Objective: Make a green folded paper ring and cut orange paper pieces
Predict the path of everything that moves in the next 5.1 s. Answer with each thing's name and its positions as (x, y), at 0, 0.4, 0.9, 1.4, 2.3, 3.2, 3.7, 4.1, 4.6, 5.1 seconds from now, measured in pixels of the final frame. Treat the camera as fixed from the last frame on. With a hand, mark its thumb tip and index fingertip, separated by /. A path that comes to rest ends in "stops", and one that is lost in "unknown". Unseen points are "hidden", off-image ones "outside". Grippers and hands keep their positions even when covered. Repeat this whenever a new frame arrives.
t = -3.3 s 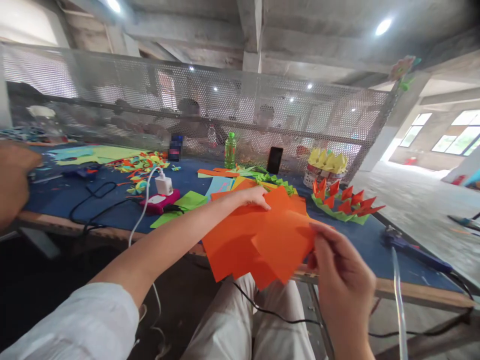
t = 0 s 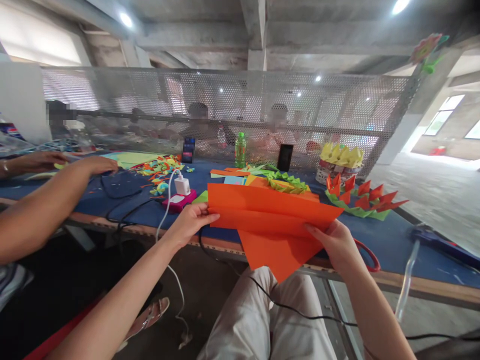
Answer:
orange paper strip: (270, 211) (272, 207) (265, 208) (264, 209) (268, 231) (272, 231) (267, 218) (268, 205) (277, 228) (270, 241)
orange paper strip: (270, 208) (272, 207) (265, 208) (264, 209) (268, 231) (272, 231) (267, 218) (268, 205) (277, 231) (270, 243)
left hand: (224, 216)/(224, 207) (226, 209)/(225, 201) (224, 213)/(222, 207) (218, 215)/(220, 206) (216, 232)/(218, 224) (214, 220)/(205, 201) (211, 213)/(205, 212) (218, 202)/(212, 201) (227, 217)/(225, 219) (217, 224)/(221, 233)
right hand: (305, 224)/(306, 214) (306, 222)/(304, 216) (304, 223)/(302, 216) (309, 225)/(305, 219) (313, 244)/(310, 237) (322, 248)/(319, 241) (311, 235)/(308, 228) (305, 224)/(303, 218) (312, 241)/(306, 234) (319, 266)/(303, 244)

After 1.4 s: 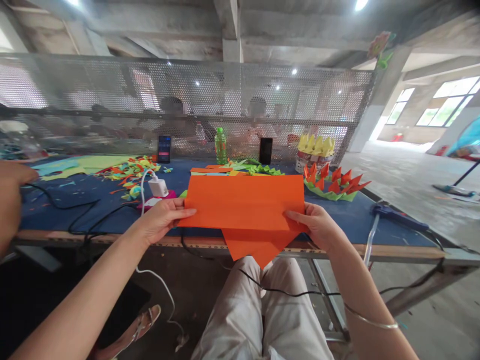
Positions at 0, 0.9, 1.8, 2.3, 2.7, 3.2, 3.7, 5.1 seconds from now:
orange paper strip: (244, 202) (249, 223) (253, 222) (247, 210) (247, 198) (259, 219) (253, 232) (251, 219)
orange paper strip: (244, 202) (249, 223) (253, 222) (247, 210) (247, 198) (259, 221) (253, 234) (251, 224)
left hand: (198, 213)/(200, 204) (196, 230)/(199, 222) (193, 219)/(182, 201) (189, 212)/(183, 211) (196, 200)/(191, 200) (208, 215)/(207, 217) (199, 223)/(203, 231) (208, 219)/(198, 229)
right hand: (286, 213)/(283, 208) (291, 230)/(289, 224) (299, 232)/(296, 226) (288, 221)/(286, 215) (283, 212)/(282, 207) (292, 227)/(286, 221) (298, 248)/(284, 230) (292, 221)/(300, 227)

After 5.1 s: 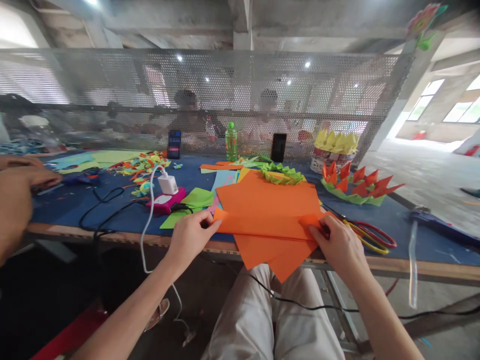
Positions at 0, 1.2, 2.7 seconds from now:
left hand: (219, 221)/(209, 231) (219, 221)/(209, 230) (221, 226)/(223, 223)
right hand: (312, 226)/(321, 234) (317, 231)/(316, 220) (319, 232)/(319, 214)

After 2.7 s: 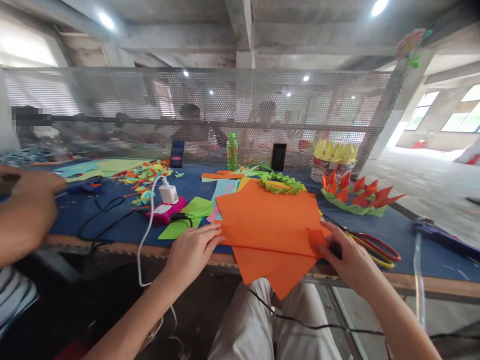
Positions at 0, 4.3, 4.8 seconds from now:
orange paper strip: (271, 232) hidden (269, 243)
orange paper strip: (271, 240) hidden (268, 254)

